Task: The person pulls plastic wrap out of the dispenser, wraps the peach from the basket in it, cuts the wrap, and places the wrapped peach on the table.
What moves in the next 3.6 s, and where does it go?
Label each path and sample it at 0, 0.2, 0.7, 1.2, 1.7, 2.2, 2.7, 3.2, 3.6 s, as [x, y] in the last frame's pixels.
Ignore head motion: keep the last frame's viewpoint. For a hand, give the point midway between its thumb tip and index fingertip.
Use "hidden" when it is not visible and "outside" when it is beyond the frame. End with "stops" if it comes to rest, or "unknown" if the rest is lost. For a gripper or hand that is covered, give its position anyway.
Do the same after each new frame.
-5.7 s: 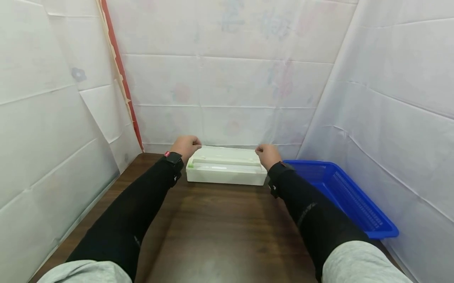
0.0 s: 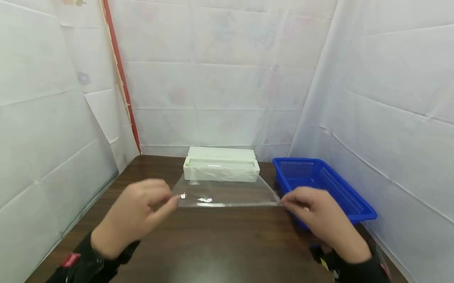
clear plastic wrap sheet: [224, 189] [224, 202] [222, 215] [221, 220] [221, 218] [222, 221] stops
left hand: [167, 205] [166, 228] [171, 258] [172, 274] [177, 271] [181, 259] [178, 271] [175, 240] [185, 211]
right hand: [275, 204] [271, 230] [258, 257] [256, 273] [256, 265] [258, 252] [251, 270] [267, 233] [291, 180]

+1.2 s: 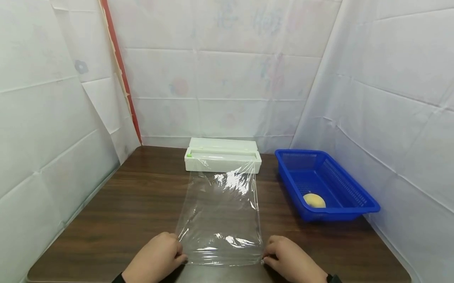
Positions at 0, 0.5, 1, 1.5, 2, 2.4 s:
left hand: [173, 265] [178, 262] [182, 251] [180, 262] [176, 233] [186, 203]
right hand: [256, 264] [257, 257] [259, 244] [252, 262] [268, 226] [294, 173]

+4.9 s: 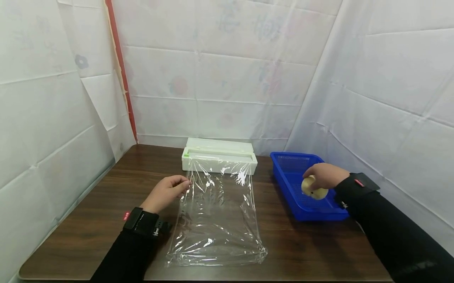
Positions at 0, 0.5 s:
yellow-pink peach: [314, 187] [307, 180]
right hand: [302, 185] [295, 179]

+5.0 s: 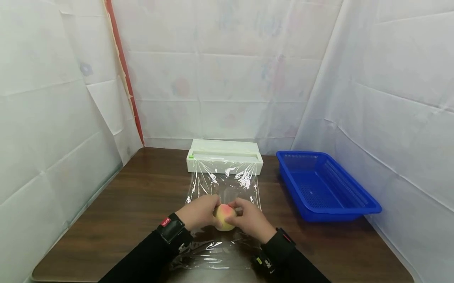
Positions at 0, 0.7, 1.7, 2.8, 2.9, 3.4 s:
clear plastic wrap sheet: [223, 233] [223, 233] [225, 217] [227, 199] [228, 198] [232, 195]
left hand: [213, 221] [207, 216] [182, 256] [184, 214] [187, 210] [226, 223]
right hand: [219, 215] [238, 207] [253, 254] [256, 223] [256, 221] [260, 217]

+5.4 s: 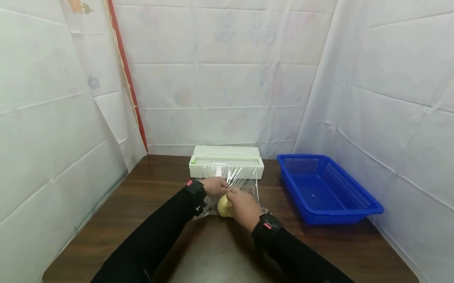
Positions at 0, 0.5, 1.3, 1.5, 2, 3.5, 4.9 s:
clear plastic wrap sheet: [229, 191] [227, 187] [227, 185] [227, 185] [228, 187] [227, 181] [228, 175]
yellow-pink peach: [227, 206] [230, 204] [231, 197] [231, 197] [230, 194] [226, 185] [228, 177]
left hand: [219, 195] [220, 197] [222, 200] [222, 197] [222, 193] [217, 180] [218, 177]
right hand: [224, 208] [226, 203] [224, 192] [224, 189] [223, 183] [222, 188] [225, 175]

